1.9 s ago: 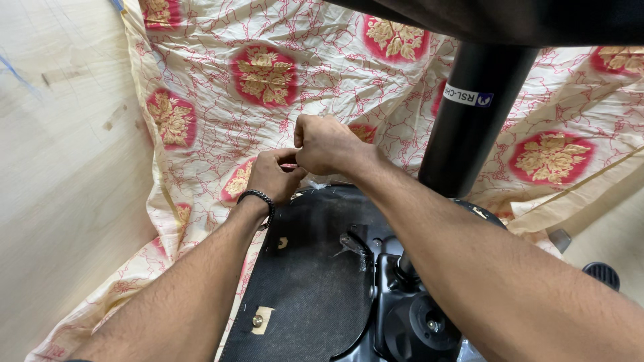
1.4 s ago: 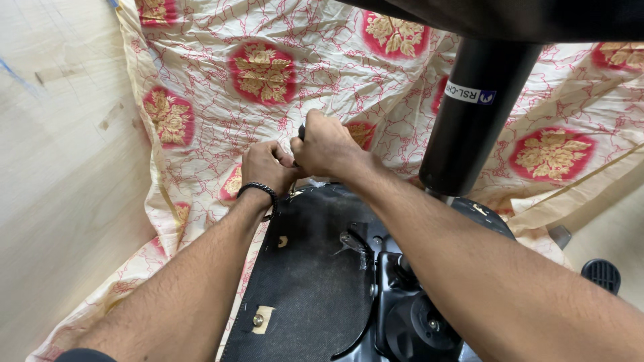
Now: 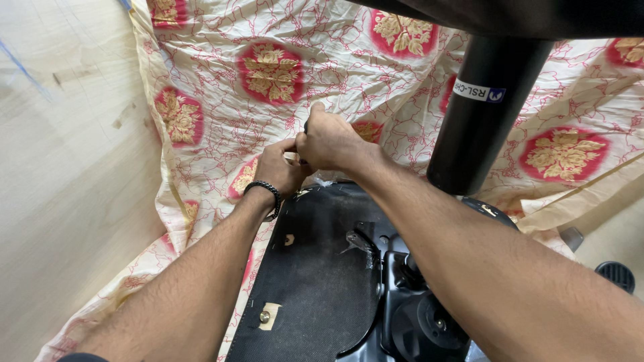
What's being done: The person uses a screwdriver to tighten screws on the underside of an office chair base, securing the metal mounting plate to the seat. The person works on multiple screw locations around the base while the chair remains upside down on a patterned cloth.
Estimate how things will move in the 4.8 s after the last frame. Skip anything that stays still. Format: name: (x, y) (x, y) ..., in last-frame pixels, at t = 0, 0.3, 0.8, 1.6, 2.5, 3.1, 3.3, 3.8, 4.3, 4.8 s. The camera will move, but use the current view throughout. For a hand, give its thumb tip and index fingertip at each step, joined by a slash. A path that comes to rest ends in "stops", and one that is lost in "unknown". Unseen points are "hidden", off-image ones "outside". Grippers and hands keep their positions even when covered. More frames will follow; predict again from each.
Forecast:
left hand: (316, 164)/(309, 152) (304, 168)/(301, 155) (308, 163)/(307, 150) (309, 167)/(306, 158) (314, 169)/(296, 164) (317, 169)/(299, 164) (316, 158)/(297, 158) (308, 157)/(304, 144) (316, 154)/(305, 147) (301, 153)/(291, 146)
right hand: (298, 136)/(319, 123) (292, 145)/(305, 133) (299, 148)/(319, 136) (307, 155)/(319, 131) (290, 144)/(318, 146) (303, 155)/(325, 141) (294, 137)/(321, 140) (294, 132)/(306, 112) (292, 130)/(316, 106) (285, 133)/(292, 113)

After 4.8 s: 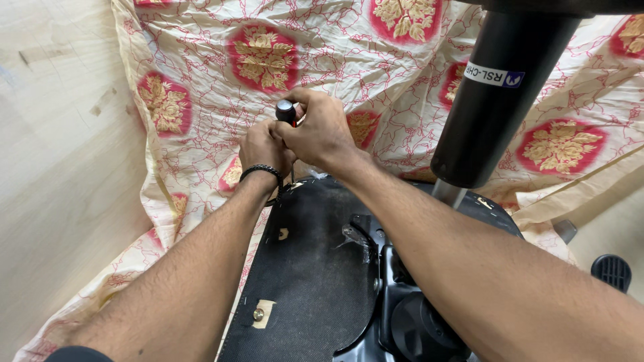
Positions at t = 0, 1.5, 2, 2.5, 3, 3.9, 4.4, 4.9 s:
black and red screwdriver: (289, 141) (293, 137) (299, 137) (299, 139) (297, 141) (297, 138) (296, 141) (302, 137)
left hand: (296, 145)/(286, 138) (306, 147)/(294, 142) (310, 137)/(303, 129) (314, 143)/(303, 136) (306, 147)/(291, 148) (308, 139)/(297, 129) (309, 145)/(285, 143) (309, 145)/(295, 138)
right hand: (280, 124)/(287, 103) (291, 113)/(291, 91) (305, 112)/(314, 91) (293, 112)/(316, 95) (284, 112)/(298, 103) (299, 106)/(300, 91) (299, 110)/(298, 92) (299, 109)/(309, 89)

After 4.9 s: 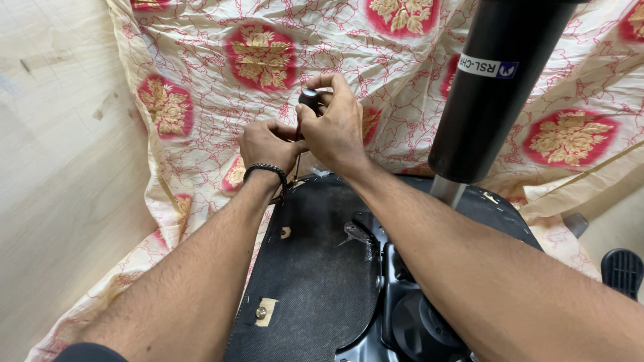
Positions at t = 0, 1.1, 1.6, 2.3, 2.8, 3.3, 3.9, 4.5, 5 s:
left hand: (309, 142)/(296, 135) (301, 141)/(291, 136) (304, 139)/(296, 130) (302, 141)/(287, 133) (302, 143)/(286, 139) (303, 144)/(285, 147) (301, 138)/(286, 138) (303, 144)/(287, 140) (304, 137)/(297, 128)
right hand: (297, 106)/(308, 85) (289, 110)/(288, 90) (291, 103)/(298, 81) (284, 111)/(290, 86) (283, 111)/(290, 84) (286, 109)/(295, 93) (285, 102)/(289, 79) (280, 103)/(294, 89) (295, 97)/(302, 79)

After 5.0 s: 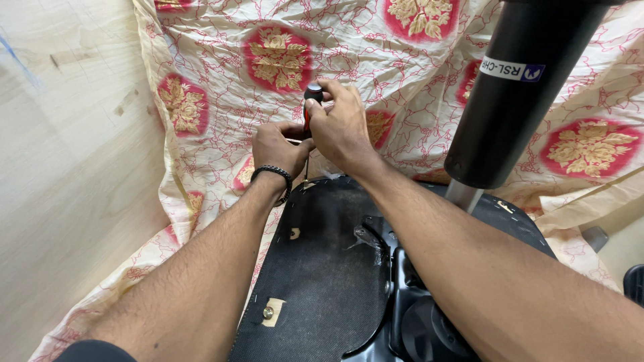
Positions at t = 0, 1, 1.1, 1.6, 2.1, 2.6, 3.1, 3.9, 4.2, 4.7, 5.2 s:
black and red screwdriver: (308, 129) (308, 129) (310, 128) (310, 130) (303, 132) (310, 131) (336, 129) (332, 208) (344, 231) (395, 298) outside
small metal screw: (306, 183) (306, 183) (306, 183) (306, 183) (306, 183) (306, 183) (311, 182) (290, 187) hidden hidden hidden
left hand: (317, 138)/(310, 130) (321, 135)/(311, 129) (321, 132)/(312, 123) (316, 134)/(309, 125) (315, 142)/(300, 133) (321, 142)/(301, 135) (300, 181)/(308, 179) (296, 189)/(289, 199) (305, 219)/(293, 220) (312, 244)/(325, 263) (452, 262)/(452, 319)
right hand: (310, 99)/(317, 81) (305, 106)/(323, 88) (310, 102)/(326, 86) (314, 106)/(326, 88) (300, 109)/(312, 89) (304, 103)/(314, 84) (333, 93)/(349, 76) (289, 177)/(299, 194) (284, 205)/(297, 223) (329, 250)/(332, 267) (503, 283)/(497, 255)

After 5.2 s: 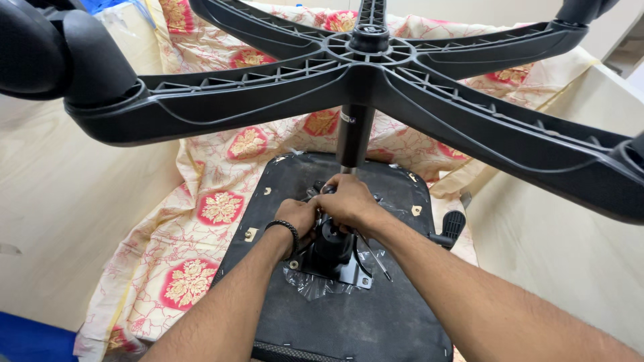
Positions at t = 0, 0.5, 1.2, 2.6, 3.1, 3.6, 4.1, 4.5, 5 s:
black and red screwdriver: (357, 234) (395, 261) (475, 324) (411, 296) (396, 282) (415, 294) (473, 303) (450, 307) (415, 288)
large clear plastic film: (318, 285) (318, 285) (318, 285) (318, 285) (332, 283) (371, 267) (412, 319) (399, 302) (363, 243)
left hand: (319, 200)/(318, 223) (347, 196)/(339, 212) (427, 258)/(421, 263) (359, 250)/(334, 222) (350, 251)/(337, 224) (354, 251)/(337, 227) (356, 253)/(338, 226) (353, 255)/(334, 224) (376, 241)/(356, 216)
right hand: (317, 201)/(327, 195) (357, 214)/(359, 197) (467, 277)/(467, 286) (385, 268)/(391, 250) (368, 282)/(374, 248) (393, 284)/(398, 279) (452, 285)/(458, 289) (419, 279)/(423, 287) (385, 244)/(382, 246)

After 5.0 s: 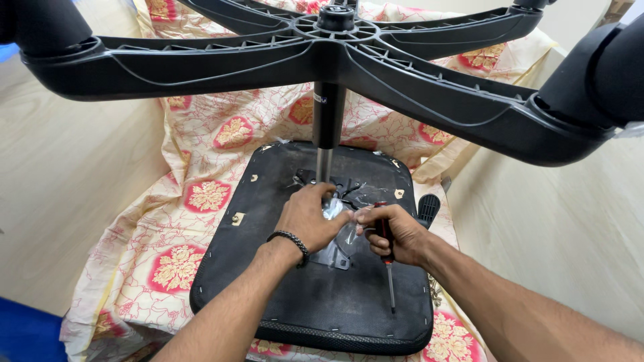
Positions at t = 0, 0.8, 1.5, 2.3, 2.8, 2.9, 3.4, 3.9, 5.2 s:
black and red screwdriver: (387, 256) (401, 204) (367, 203) (371, 190) (385, 188) (390, 184) (403, 199) (389, 226) (344, 148)
large clear plastic film: (342, 219) (233, 293) (254, 249) (287, 225) (294, 204) (296, 202) (294, 199) (284, 219) (272, 213)
small clear plastic film: (370, 193) (370, 193) (363, 180) (355, 180) (363, 183) (367, 181) (366, 188) (376, 243) (350, 224)
black chair base with gas cylinder and mounting plate: (328, 108) (328, 108) (328, 108) (337, 105) (342, 109) (343, 109) (341, 109) (342, 108) (346, 100)
left hand: (349, 211)/(332, 190) (241, 260)/(225, 254) (260, 211)/(259, 211) (328, 188)/(320, 201) (343, 181)/(311, 180) (346, 183)/(308, 179) (329, 197)/(312, 188) (298, 196)/(298, 199) (295, 181)/(297, 177)
right hand: (359, 216)/(358, 219) (389, 202)/(390, 195) (359, 207)/(355, 194) (363, 201)/(373, 201) (367, 189)/(383, 194) (374, 186)/(387, 193) (380, 182)/(386, 190) (363, 234)/(379, 231) (315, 151)/(322, 153)

